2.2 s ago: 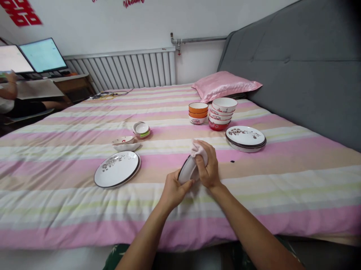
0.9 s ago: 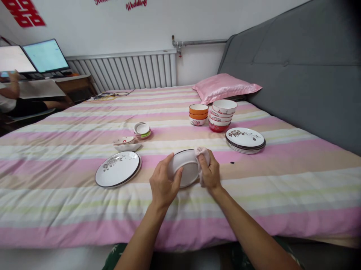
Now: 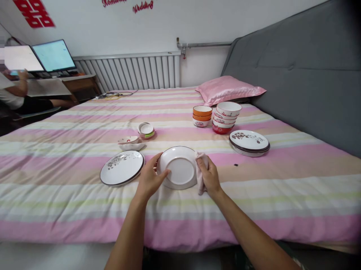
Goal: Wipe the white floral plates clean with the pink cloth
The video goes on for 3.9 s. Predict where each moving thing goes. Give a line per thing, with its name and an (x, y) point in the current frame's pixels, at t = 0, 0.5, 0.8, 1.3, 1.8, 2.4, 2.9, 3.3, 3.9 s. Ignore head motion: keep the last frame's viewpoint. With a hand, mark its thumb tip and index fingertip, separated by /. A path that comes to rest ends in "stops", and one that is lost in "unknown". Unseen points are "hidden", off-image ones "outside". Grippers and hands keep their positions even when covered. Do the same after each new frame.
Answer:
white floral plate: (179, 167) (193, 166) (190, 170) (188, 167) (182, 165) (182, 167) (183, 166) (184, 165) (190, 164)
pink cloth: (201, 170) (211, 155) (199, 161) (202, 156) (200, 168) (187, 162) (192, 159) (200, 169) (208, 153)
left hand: (169, 170)/(163, 154) (187, 173)/(178, 157) (188, 171)/(184, 152) (182, 168)/(179, 152) (176, 165)/(170, 152) (179, 172)/(177, 154) (182, 170)/(178, 154) (181, 168)/(175, 153) (186, 172)/(176, 159)
right hand: (199, 158)/(197, 158) (206, 156)/(206, 151) (199, 169)/(197, 150) (202, 158)/(200, 150) (203, 158)/(199, 156) (186, 173)/(185, 154) (191, 166)/(190, 150) (202, 157)/(200, 153) (203, 157)/(204, 144)

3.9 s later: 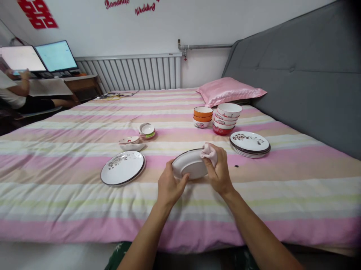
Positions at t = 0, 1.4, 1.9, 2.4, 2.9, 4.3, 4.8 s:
white floral plate: (191, 164) (184, 165) (187, 163) (182, 163) (179, 163) (177, 162) (181, 165)
pink cloth: (209, 154) (200, 156) (178, 167) (196, 158) (197, 165) (196, 160) (196, 156)
left hand: (187, 172)/(177, 160) (181, 167)/(173, 157) (177, 172)/(176, 159) (180, 167)/(172, 156) (175, 166)/(167, 156) (172, 164)/(165, 158) (184, 173)/(181, 169)
right hand: (204, 158)/(205, 145) (199, 159)/(201, 146) (175, 181)/(170, 162) (194, 160)/(197, 146) (196, 161)/(199, 150) (193, 161)/(197, 148) (193, 161)/(196, 144)

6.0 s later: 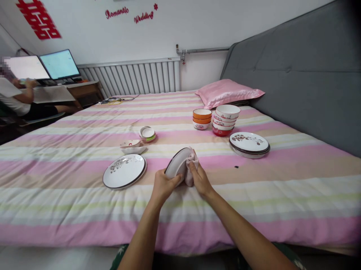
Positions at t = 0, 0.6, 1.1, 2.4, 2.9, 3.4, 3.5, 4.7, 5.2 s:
white floral plate: (178, 165) (171, 163) (159, 162) (170, 169) (175, 172) (174, 171) (172, 170) (177, 171) (177, 169)
pink cloth: (191, 166) (188, 169) (177, 174) (195, 169) (193, 165) (208, 159) (209, 157) (185, 168) (181, 176)
left hand: (183, 174)/(179, 175) (175, 167)/(171, 164) (152, 161)/(151, 156) (156, 161)/(162, 160) (163, 162)/(171, 162) (158, 162)/(164, 160) (157, 162)/(163, 160) (168, 163)/(175, 167) (167, 163)/(174, 170)
right hand: (191, 162)/(192, 150) (186, 167)/(190, 152) (175, 185)/(175, 165) (202, 164)/(204, 151) (187, 169)/(199, 152) (217, 151)/(212, 150) (216, 151)/(211, 150) (185, 178)/(179, 164) (180, 191)/(172, 183)

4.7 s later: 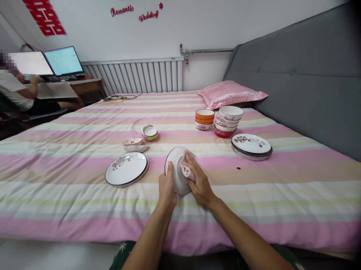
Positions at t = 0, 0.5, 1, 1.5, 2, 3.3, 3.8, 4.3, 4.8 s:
white floral plate: (179, 170) (180, 168) (179, 171) (180, 171) (179, 171) (169, 168) (150, 163) (157, 163) (176, 172)
pink cloth: (188, 167) (184, 175) (188, 179) (193, 175) (197, 178) (211, 168) (196, 165) (195, 178) (202, 177)
left hand: (171, 161)/(178, 166) (170, 162)/(177, 169) (168, 162)/(175, 166) (170, 161)/(176, 167) (169, 162)/(174, 165) (153, 160)/(157, 159) (131, 160)/(137, 156) (137, 159)/(143, 154) (165, 162)/(168, 164)
right hand: (187, 177)/(182, 163) (183, 189)/(175, 181) (191, 192)/(183, 187) (193, 179)/(190, 175) (197, 169)/(199, 160) (214, 158)/(216, 157) (206, 158)/(200, 156) (200, 169)/(201, 166) (204, 164)/(205, 163)

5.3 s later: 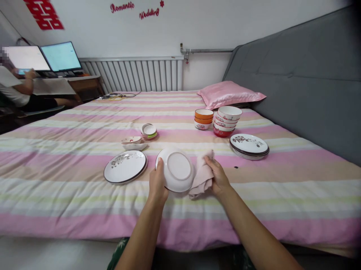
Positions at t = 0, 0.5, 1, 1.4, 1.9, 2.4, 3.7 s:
white floral plate: (175, 170) (178, 171) (179, 168) (181, 169) (181, 171) (176, 172) (190, 165)
pink cloth: (202, 175) (195, 179) (188, 172) (188, 171) (194, 167) (194, 171) (191, 165)
left hand: (162, 158)/(165, 159) (170, 159)/(174, 165) (174, 160)/(177, 170) (176, 161)/(182, 171) (177, 162)/(183, 171) (167, 161)/(172, 164) (187, 170)/(192, 186)
right hand: (206, 157)/(205, 156) (191, 169)/(190, 166) (177, 190)/(178, 169) (182, 182)/(183, 163) (189, 170)/(193, 155) (186, 177)/(187, 163) (192, 176)/(191, 158)

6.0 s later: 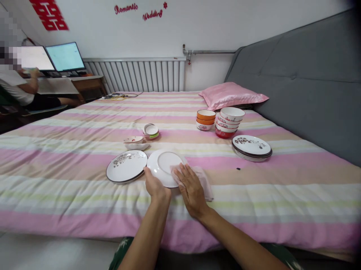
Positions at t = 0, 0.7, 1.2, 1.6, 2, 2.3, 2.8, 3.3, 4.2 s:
white floral plate: hidden (186, 165) (200, 171) (197, 170) (187, 168) (176, 163) (193, 174) (199, 181) (197, 182)
pink cloth: (197, 181) (199, 180) (204, 163) (204, 178) (202, 180) (206, 173) (232, 160) (219, 169) (207, 171)
right hand: (180, 185)/(175, 171) (184, 183)/(181, 168) (209, 159)/(204, 146) (206, 155)/(201, 148) (202, 159)/(196, 157) (210, 158)/(205, 159) (249, 151)/(242, 149) (209, 158)/(202, 155) (190, 180)/(182, 174)

